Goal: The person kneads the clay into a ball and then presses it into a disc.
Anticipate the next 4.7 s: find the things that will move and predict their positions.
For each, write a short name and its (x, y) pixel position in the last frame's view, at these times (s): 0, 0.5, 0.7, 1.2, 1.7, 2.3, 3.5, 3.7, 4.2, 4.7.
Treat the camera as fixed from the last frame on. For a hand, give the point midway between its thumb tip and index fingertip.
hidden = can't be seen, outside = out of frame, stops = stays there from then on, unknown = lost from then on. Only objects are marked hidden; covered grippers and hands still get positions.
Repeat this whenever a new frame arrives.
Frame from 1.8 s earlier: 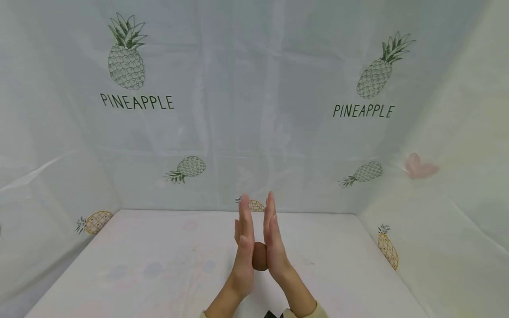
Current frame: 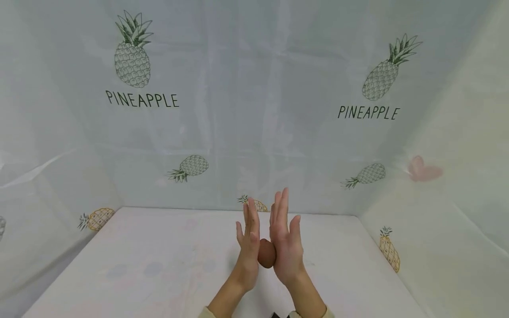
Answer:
brown clay ball: (266, 254) (249, 255) (247, 253) (261, 254) (246, 255) (270, 255) (274, 257) (274, 256) (253, 255) (271, 254)
left hand: (251, 217) (229, 209) (223, 206) (242, 216) (222, 205) (255, 220) (260, 221) (261, 223) (233, 209) (257, 219)
right hand: (293, 203) (267, 211) (270, 212) (283, 206) (266, 214) (297, 202) (301, 199) (295, 201) (270, 209) (292, 202)

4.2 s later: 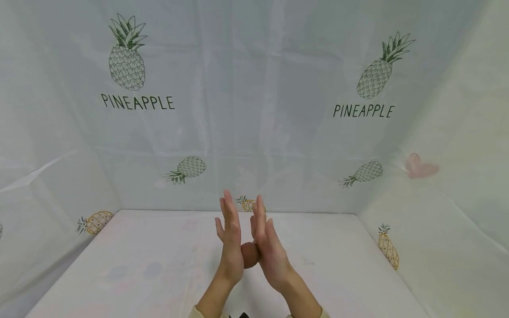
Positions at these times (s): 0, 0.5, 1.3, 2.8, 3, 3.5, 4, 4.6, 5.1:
brown clay ball: (250, 254) (267, 254) (255, 254) (264, 255) (252, 256) (262, 253) (257, 255) (266, 253) (245, 253)
left hand: (229, 209) (253, 219) (237, 212) (252, 221) (239, 213) (246, 215) (245, 216) (250, 217) (226, 207)
right hand: (266, 209) (288, 201) (276, 208) (277, 204) (263, 209) (285, 202) (269, 205) (287, 201) (264, 210)

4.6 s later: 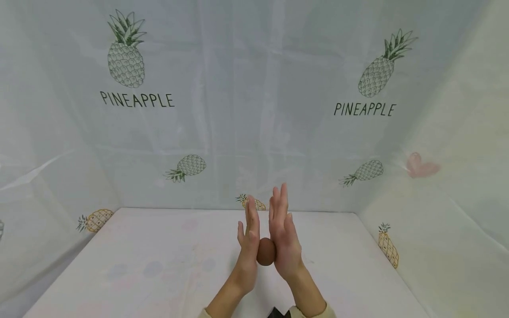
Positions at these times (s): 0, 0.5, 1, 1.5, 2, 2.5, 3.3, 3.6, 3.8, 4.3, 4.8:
brown clay ball: (266, 252) (245, 252) (264, 251) (241, 252) (260, 251) (246, 252) (255, 252) (250, 251) (257, 251) (255, 253) (252, 251)
left hand: (250, 216) (226, 205) (246, 214) (221, 204) (243, 213) (227, 206) (238, 212) (231, 208) (240, 211) (239, 211) (234, 208)
right hand: (287, 199) (264, 208) (284, 200) (260, 211) (283, 201) (267, 207) (268, 204) (268, 206) (282, 203) (268, 205) (274, 205)

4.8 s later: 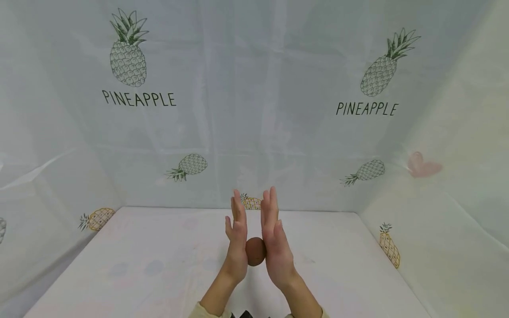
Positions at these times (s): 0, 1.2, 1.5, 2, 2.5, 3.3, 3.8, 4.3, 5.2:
brown clay ball: (255, 251) (265, 251) (253, 252) (260, 252) (253, 252) (266, 251) (253, 249) (266, 251) (266, 253)
left hand: (237, 208) (250, 214) (231, 208) (241, 211) (234, 210) (253, 217) (237, 207) (253, 217) (251, 216)
right hand: (278, 204) (285, 200) (269, 207) (281, 204) (266, 206) (283, 200) (274, 204) (281, 201) (281, 200)

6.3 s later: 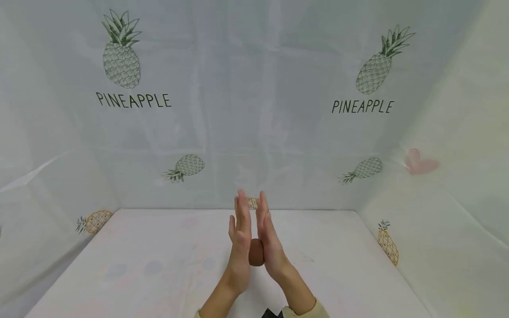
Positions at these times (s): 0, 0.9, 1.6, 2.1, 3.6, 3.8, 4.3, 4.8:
left hand: (240, 213) (242, 215) (244, 214) (228, 208) (245, 213) (235, 208) (241, 211) (229, 206)
right hand: (267, 203) (276, 201) (285, 198) (263, 206) (277, 200) (265, 204) (275, 201) (260, 207)

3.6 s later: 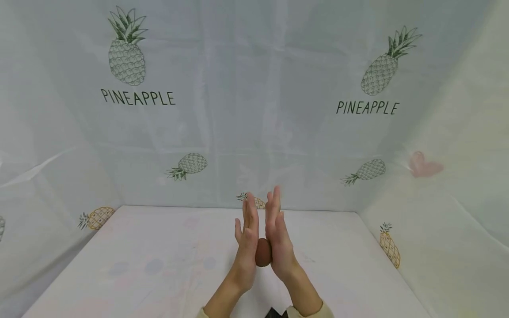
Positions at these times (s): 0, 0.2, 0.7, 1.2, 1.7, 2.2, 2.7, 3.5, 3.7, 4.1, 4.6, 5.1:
brown clay ball: (263, 252) (254, 252) (260, 252) (250, 253) (261, 252) (248, 253) (260, 251) (250, 250) (261, 251) (253, 252) stops
left hand: (248, 213) (238, 208) (243, 211) (232, 205) (244, 211) (230, 205) (243, 210) (232, 205) (245, 210) stops
right hand: (280, 200) (268, 204) (278, 201) (263, 206) (281, 201) (261, 207) (278, 201) (268, 204) (280, 200) (265, 204) (278, 201) (264, 204)

